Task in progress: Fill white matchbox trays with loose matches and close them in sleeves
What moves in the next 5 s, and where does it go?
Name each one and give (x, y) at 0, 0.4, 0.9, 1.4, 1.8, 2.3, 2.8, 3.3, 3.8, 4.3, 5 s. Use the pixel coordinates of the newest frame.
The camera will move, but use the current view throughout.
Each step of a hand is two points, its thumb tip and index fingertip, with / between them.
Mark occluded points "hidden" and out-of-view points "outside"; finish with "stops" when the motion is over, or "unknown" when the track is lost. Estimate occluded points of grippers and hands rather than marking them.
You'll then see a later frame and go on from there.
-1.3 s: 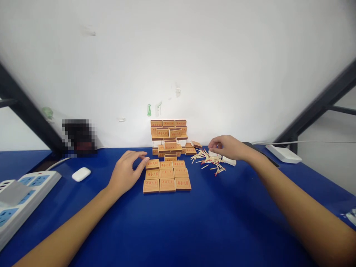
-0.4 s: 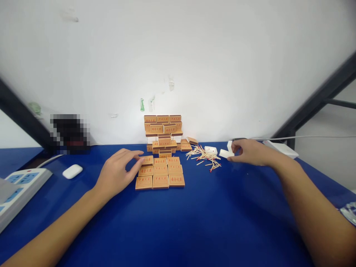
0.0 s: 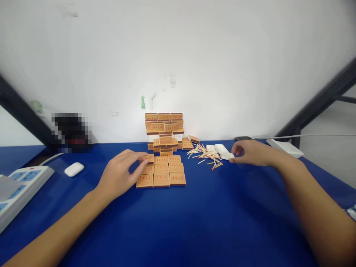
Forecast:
white matchbox tray: (227, 156) (241, 157) (191, 185) (176, 197) (176, 193) (174, 190) (173, 189) (171, 182) (173, 184) (174, 184) (174, 188)
white matchbox tray: (221, 149) (227, 154) stops
small bunch of red-tipped matches: hidden hidden hidden hidden hidden hidden hidden (193, 156) (174, 188) (173, 189) (174, 192)
left hand: (146, 162)/(149, 156) (147, 164)/(150, 160) (171, 197)/(172, 175) (167, 207)/(167, 195) (172, 202)/(175, 188) (170, 198)/(172, 181) (169, 197)/(171, 180) (167, 192)/(166, 182) (171, 194)/(169, 185) (172, 193)/(171, 180) (170, 196)/(172, 179)
right hand: (230, 160)/(233, 155) (245, 162)/(248, 158) (203, 192)/(201, 186) (186, 207)/(185, 197) (184, 199)/(184, 186) (213, 152)/(211, 154) (213, 153)/(214, 158) (198, 159)/(198, 163) (183, 186)/(182, 189) (183, 185)/(179, 187) (216, 153)/(214, 155)

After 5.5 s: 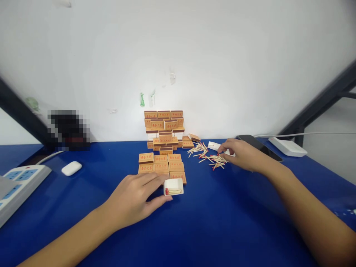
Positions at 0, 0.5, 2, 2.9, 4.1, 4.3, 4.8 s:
white matchbox tray: (174, 187) (174, 186) (175, 187) (172, 178) (174, 183) (174, 181) (174, 180)
red-tipped match: hidden hidden (180, 183) (188, 172) (182, 175) (176, 180) hidden
left hand: (170, 194)/(171, 179) (169, 194)/(171, 178) (172, 195)/(173, 180) (169, 189)/(169, 171) (170, 193)/(174, 179) (171, 192)/(173, 176) (170, 190)/(169, 172)
right hand: (222, 153)/(220, 156) (220, 158)/(225, 161) (189, 181)/(187, 184) (194, 169)/(191, 169) (187, 168)/(184, 170) (182, 174)/(182, 175) (206, 150)/(206, 154)

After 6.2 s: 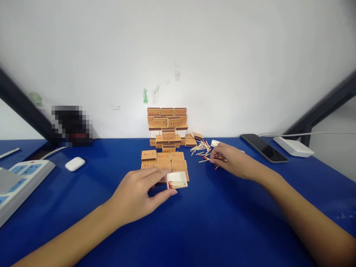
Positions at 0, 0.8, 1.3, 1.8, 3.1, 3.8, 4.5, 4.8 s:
small bunch of red-tipped matches: hidden (206, 157) (183, 183) (180, 187) hidden hidden hidden hidden
red-tipped match: hidden hidden hidden hidden (207, 157) (178, 182) (179, 187) hidden
left hand: (173, 190)/(174, 173) (174, 189)/(174, 171) (177, 192)/(179, 177) (179, 193)/(181, 176) (175, 191)/(175, 173) (177, 193)/(181, 175) (180, 196)/(181, 178) (176, 192)/(178, 173)
right hand: (212, 159)/(214, 162) (210, 159)/(214, 163) (190, 181)/(190, 183) (185, 186)/(187, 189) (214, 159)/(215, 164) (185, 182)/(184, 185) (187, 188)/(186, 192) (196, 170)/(193, 174)

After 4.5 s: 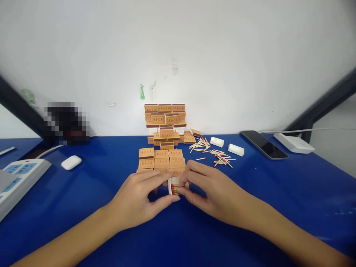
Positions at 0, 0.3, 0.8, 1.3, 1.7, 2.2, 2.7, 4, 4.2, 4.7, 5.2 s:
white matchbox tray: (176, 185) (176, 181) (176, 180) (175, 174) (172, 171) (169, 169) (175, 179) (175, 178) (174, 178) (175, 178) (172, 174)
red-tipped match: (201, 159) (198, 161) (192, 164) (186, 168) (182, 185) (177, 193) (177, 180) hidden hidden hidden hidden
red-tipped match: hidden hidden hidden hidden hidden hidden hidden hidden (188, 161) (187, 187) (184, 183)
left hand: (176, 196)/(178, 177) (173, 191)/(175, 172) (172, 191)/(173, 172) (172, 185)/(172, 166) (170, 181)/(170, 164) (167, 178)/(167, 163) (173, 190)/(174, 169) (172, 189)/(172, 169) (172, 187)/(174, 169) (173, 188)/(173, 169) (170, 184)/(170, 165)
right hand: (184, 188)/(183, 191) (193, 168)/(190, 172) (197, 159)/(199, 164) (190, 162)/(186, 165) (189, 167)/(188, 172) (187, 193)/(190, 196) (186, 178)/(187, 182) (198, 152)/(200, 156) (193, 161)/(194, 164) (185, 171)/(182, 175) (190, 188)/(194, 191)

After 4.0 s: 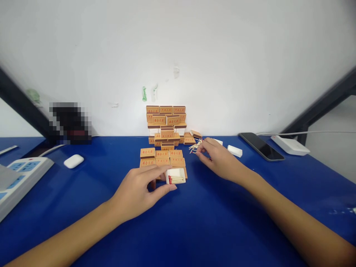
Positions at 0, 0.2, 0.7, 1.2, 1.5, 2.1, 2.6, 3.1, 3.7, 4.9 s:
white matchbox tray: (176, 176) (175, 176) (176, 176) (173, 172) (173, 173) (174, 174) (174, 173) (175, 175) (174, 173) (174, 168)
red-tipped match: hidden (188, 160) (187, 185) (185, 180) (183, 177) (180, 171) hidden hidden hidden hidden
left hand: (173, 187)/(173, 168) (173, 185)/(175, 167) (174, 185)/(174, 168) (171, 181)/(171, 163) (171, 182)/(171, 165) (172, 184)/(173, 167) (172, 183)/(171, 165) (173, 184)/(172, 167) (171, 182)/(171, 165) (170, 172)/(170, 162)
right hand: (198, 152)/(199, 156) (193, 160)/(194, 163) (186, 170)/(182, 173) (190, 186)/(194, 190) (193, 186)/(196, 190) (186, 167)/(187, 169) (198, 154)/(195, 155) (197, 152)/(198, 155) (188, 161)/(183, 164) (205, 143)/(204, 146)

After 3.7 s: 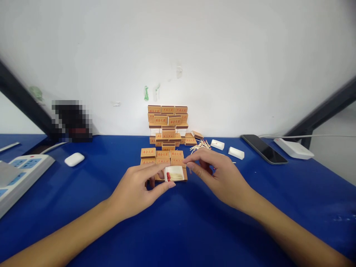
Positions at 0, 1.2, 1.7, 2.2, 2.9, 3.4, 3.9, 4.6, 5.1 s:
left hand: (171, 183)/(172, 166) (171, 173)/(171, 163) (173, 178)/(174, 165) (172, 180)/(173, 166) stops
right hand: (189, 162)/(184, 165) (207, 144)/(206, 147) (217, 149)/(218, 152) (219, 167)/(227, 169) (219, 176)/(223, 181) (218, 165)/(226, 167) unknown

